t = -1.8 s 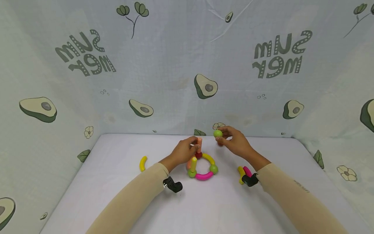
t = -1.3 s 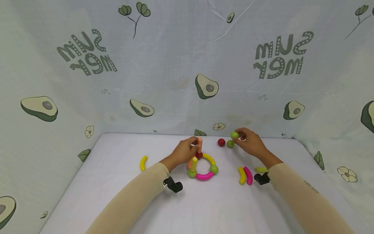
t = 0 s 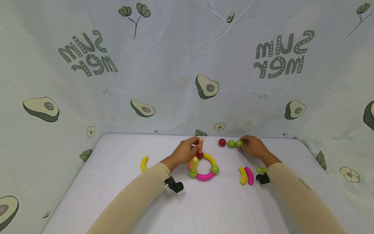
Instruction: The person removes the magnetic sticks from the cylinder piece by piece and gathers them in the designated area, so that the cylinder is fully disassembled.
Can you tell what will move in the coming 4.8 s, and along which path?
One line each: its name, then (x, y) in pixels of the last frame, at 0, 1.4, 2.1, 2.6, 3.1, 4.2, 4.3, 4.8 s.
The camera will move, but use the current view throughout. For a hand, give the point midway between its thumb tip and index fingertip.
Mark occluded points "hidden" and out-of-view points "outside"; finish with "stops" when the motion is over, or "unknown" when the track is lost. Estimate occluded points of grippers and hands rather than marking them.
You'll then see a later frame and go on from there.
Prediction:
straight yellow magnetic stick: (195, 164) (195, 164) (195, 164) (194, 165) (195, 165) (197, 162) (196, 163) (202, 162)
left hand: (208, 146) (200, 150) (196, 170) (199, 174) stops
right hand: (248, 145) (226, 149) (207, 165) (202, 172) (201, 172) (202, 170) (203, 170) (213, 168)

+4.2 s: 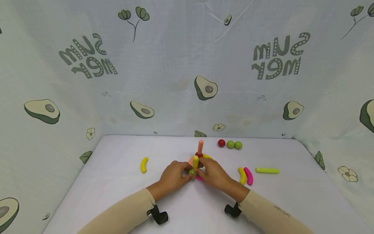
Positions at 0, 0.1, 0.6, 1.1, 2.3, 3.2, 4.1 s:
straight yellow magnetic stick: (196, 162) (196, 163) (201, 163) (211, 166) (235, 157) (250, 158) (261, 162)
right hand: (201, 170) (202, 170) (212, 168) (224, 166) (250, 159) (264, 160) (275, 163)

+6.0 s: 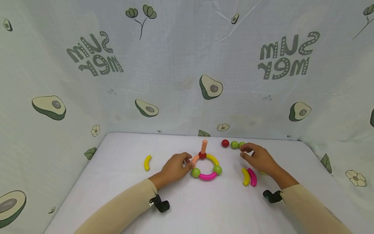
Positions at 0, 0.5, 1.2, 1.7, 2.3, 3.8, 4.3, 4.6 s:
straight peach magnetic stick: (204, 146) (204, 146) (204, 147) (204, 147) (206, 144) (236, 153) (247, 154) (253, 154)
left hand: (200, 163) (204, 157) (209, 155) stops
right hand: (248, 153) (228, 151) (213, 152) (210, 153) (213, 152) (251, 156) (261, 157) (267, 158)

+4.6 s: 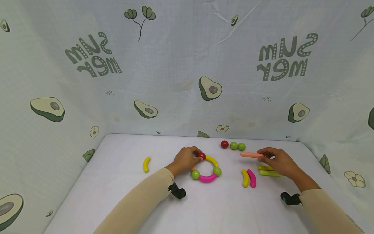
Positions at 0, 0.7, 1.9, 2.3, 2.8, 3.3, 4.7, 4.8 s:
straight peach magnetic stick: (252, 155) (258, 158) (267, 163) stops
left hand: (209, 158) (208, 158) (208, 158) (208, 157) (207, 156) (202, 163) (202, 169) (202, 169)
right hand: (266, 158) (273, 160) (283, 164) (286, 163) (268, 159) (236, 162) (220, 170) (220, 169)

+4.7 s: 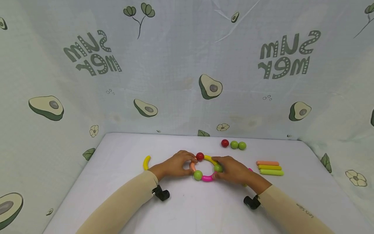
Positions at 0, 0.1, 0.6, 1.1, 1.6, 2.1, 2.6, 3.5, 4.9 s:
curved peach magnetic stick: (192, 166) (192, 167) (192, 167) (192, 168) (188, 168) (183, 169) (177, 166) (163, 161) (145, 160)
left hand: (202, 168) (202, 169) (201, 170) (201, 171) (198, 172) (194, 172) (187, 170) (173, 164) (154, 162)

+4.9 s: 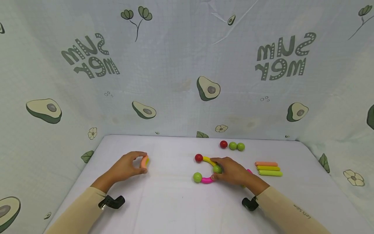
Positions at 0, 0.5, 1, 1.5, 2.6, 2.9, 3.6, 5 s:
left hand: (152, 164) (149, 166) (148, 167) (153, 164) (187, 177) (193, 180) (204, 179) (205, 180)

